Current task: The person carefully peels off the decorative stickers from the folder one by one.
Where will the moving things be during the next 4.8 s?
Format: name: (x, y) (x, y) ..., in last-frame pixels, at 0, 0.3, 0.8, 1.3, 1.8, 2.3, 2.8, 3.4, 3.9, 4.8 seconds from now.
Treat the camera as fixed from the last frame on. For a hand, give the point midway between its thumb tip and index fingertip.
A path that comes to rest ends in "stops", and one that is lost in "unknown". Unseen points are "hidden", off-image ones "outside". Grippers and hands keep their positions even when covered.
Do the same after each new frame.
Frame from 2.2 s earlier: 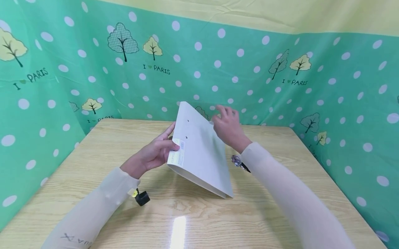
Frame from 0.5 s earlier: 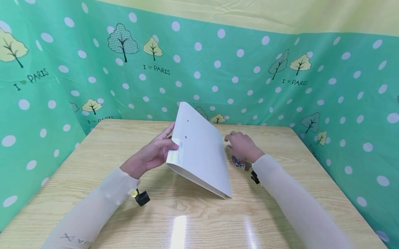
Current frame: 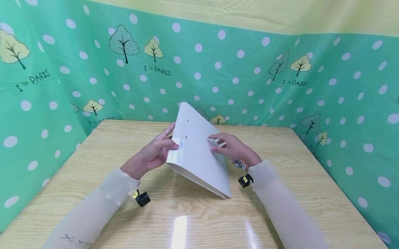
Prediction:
white folder: (199, 151) (199, 149) (195, 145) (193, 137) (193, 131) (193, 143) (197, 146) (201, 146) (202, 151) (194, 157)
left hand: (175, 134) (176, 134) (175, 127) (180, 114) (194, 110) (207, 121) (216, 130) (224, 138) (217, 147) (177, 149)
right hand: (208, 144) (204, 147) (200, 145) (197, 137) (191, 137) (193, 144) (205, 138) (214, 133) (217, 135) (213, 151)

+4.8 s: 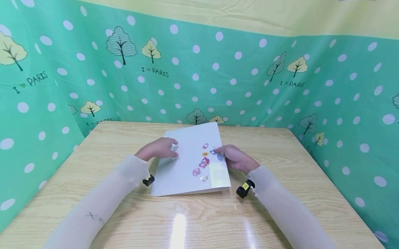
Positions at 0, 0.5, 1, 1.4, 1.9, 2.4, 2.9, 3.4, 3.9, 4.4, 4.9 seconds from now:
red and yellow sticker: (204, 163) (204, 163) (204, 163) (204, 163) (204, 163) (204, 163) (204, 163) (204, 163) (205, 164) (206, 162) (210, 156)
left hand: (175, 150) (165, 143) (159, 141) (159, 142) (161, 138) stops
right hand: (211, 151) (213, 155) (214, 157) (216, 152) (217, 153) (216, 153) (215, 152) (205, 159) (203, 169) (206, 165) (212, 157)

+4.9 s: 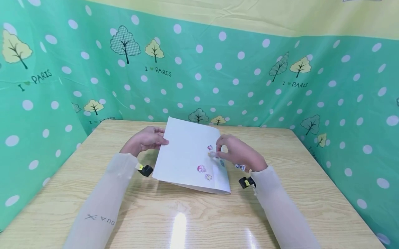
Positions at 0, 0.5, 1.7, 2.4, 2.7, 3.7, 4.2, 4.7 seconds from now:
red and yellow sticker: (213, 155) (228, 148) (235, 161) hidden hidden hidden hidden hidden
right hand: (215, 157) (229, 149) (237, 169) (225, 163) (223, 167) (221, 164) stops

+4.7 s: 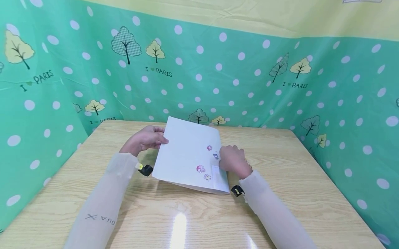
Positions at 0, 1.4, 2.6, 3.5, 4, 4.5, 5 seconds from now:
pink cartoon sticker: (201, 169) (201, 169) (201, 169) (199, 168) (206, 158) (219, 151) (234, 153)
right hand: (221, 162) (236, 160) (204, 169) (200, 171) (207, 160) (219, 152) (240, 154)

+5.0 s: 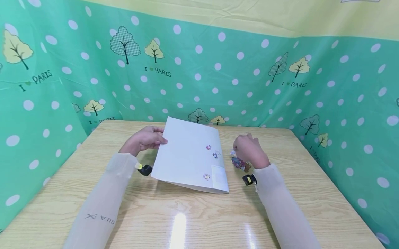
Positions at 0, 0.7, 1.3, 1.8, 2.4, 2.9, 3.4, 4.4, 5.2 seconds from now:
dark purple cartoon sticker: (215, 156) (215, 156) (215, 156) (215, 156) (215, 156) (215, 156) (215, 155) (223, 154) (229, 164)
right hand: (239, 154) (240, 164) (237, 159) (222, 152) (210, 155) (212, 157) (213, 157) (223, 154) (230, 162)

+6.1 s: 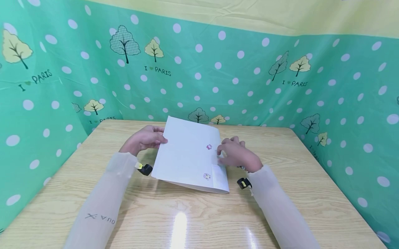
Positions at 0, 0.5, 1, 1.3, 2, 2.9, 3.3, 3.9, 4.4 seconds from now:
white and yellow cartoon sticker: (207, 176) (207, 176) (207, 176) (207, 176) (206, 178) (205, 178) (205, 178) (206, 174) (210, 167)
right hand: (215, 161) (209, 170) (206, 179) (206, 181) (205, 181) (204, 184) (204, 182) (206, 178) (210, 167)

